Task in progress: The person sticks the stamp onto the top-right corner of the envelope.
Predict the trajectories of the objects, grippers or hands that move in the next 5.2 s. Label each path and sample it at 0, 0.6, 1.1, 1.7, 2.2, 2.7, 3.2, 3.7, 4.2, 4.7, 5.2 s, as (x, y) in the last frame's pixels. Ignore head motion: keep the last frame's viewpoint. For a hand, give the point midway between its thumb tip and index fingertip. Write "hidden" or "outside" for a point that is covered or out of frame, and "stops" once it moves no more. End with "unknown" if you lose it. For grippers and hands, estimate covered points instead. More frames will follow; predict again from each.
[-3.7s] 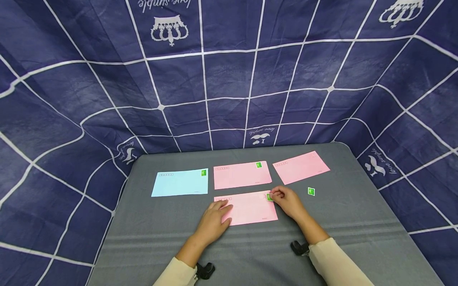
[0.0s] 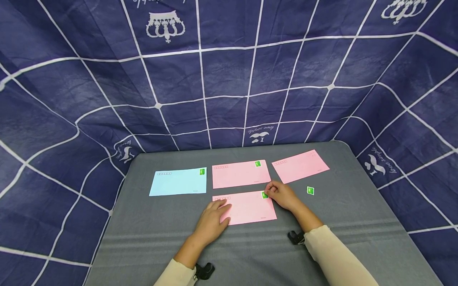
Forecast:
green postage stamp: (311, 191) (311, 191) (311, 191) hidden hidden (310, 190) (311, 190) (311, 191) (310, 186) (313, 180) (314, 179)
right hand: (265, 194) (265, 193) (272, 190) (289, 187) (303, 186) (310, 188) (312, 193) (312, 192) (312, 186) (315, 179) (316, 178)

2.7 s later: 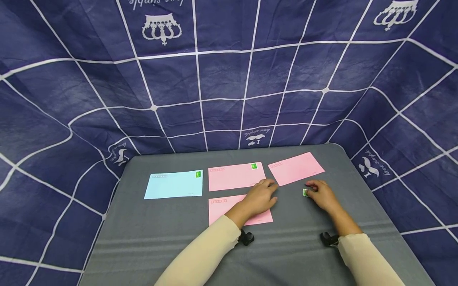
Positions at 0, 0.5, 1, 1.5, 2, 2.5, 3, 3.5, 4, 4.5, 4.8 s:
green postage stamp: (306, 192) (307, 192) (307, 193) (306, 188) (308, 183) (310, 181) (312, 172) (315, 168) (313, 164) stops
left hand: (277, 193) (285, 190) (291, 194) (287, 196) (286, 195) (283, 191) stops
right hand: (306, 191) (307, 195) (308, 194) (308, 188) (310, 181) (311, 180) (314, 172) (317, 167) (314, 163) stops

